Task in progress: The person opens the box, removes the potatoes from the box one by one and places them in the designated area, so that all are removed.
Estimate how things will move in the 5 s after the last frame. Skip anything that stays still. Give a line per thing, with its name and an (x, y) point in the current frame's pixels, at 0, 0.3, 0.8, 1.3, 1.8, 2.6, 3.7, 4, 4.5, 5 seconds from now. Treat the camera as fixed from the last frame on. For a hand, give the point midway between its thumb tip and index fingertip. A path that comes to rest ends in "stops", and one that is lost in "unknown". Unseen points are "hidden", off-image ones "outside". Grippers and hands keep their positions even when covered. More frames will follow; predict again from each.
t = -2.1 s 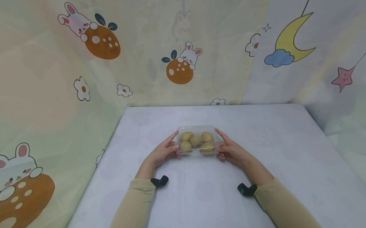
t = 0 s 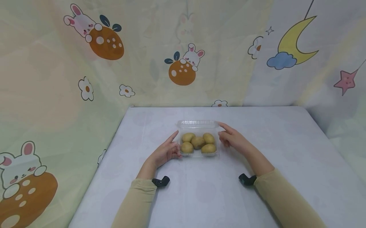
right hand: (219, 128) (217, 123) (217, 119) (216, 118) (216, 117) (215, 122) (215, 123) (218, 121) (211, 120) (205, 134)

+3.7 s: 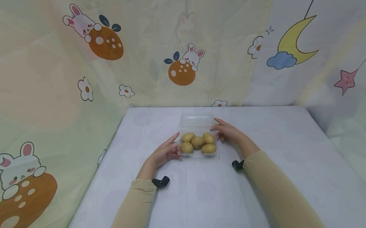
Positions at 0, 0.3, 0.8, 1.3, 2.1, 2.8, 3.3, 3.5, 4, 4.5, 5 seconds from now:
small brownish potato: (198, 142) (198, 142) (198, 142) (198, 142) (198, 142) (197, 142) (198, 143) (198, 143) (198, 142) (201, 135) (214, 131)
right hand: (215, 123) (218, 121) (211, 120) (205, 134) (200, 140) (199, 142) (199, 142) (199, 142) (199, 141) (202, 134) (216, 130)

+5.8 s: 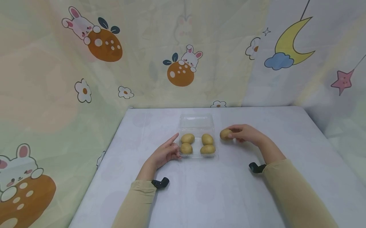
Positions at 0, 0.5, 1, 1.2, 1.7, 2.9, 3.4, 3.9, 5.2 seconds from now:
right hand: (229, 133) (228, 136) (229, 134) (229, 134) (230, 135) (231, 134) (230, 133) (232, 130) (211, 143)

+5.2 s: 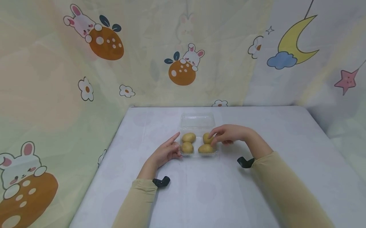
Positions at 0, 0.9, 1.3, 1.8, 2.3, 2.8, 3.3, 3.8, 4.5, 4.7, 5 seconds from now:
small yellow oval potato: (206, 149) (202, 147) (201, 147) (201, 147) (201, 148) (201, 147) (202, 146) (206, 139) (219, 134) (224, 133) (232, 132)
right hand: (212, 142) (205, 145) (202, 147) (202, 148) (202, 148) (202, 148) (203, 146) (208, 139) (222, 134) (227, 133) (235, 131)

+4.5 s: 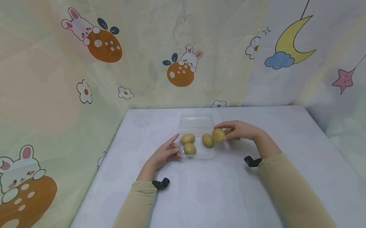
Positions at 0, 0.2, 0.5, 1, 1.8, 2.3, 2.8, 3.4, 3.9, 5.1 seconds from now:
small yellow oval potato: (218, 135) (223, 133) (231, 133) (241, 131) (242, 134) stops
right hand: (221, 134) (226, 133) (233, 132) (244, 130) (246, 134) stops

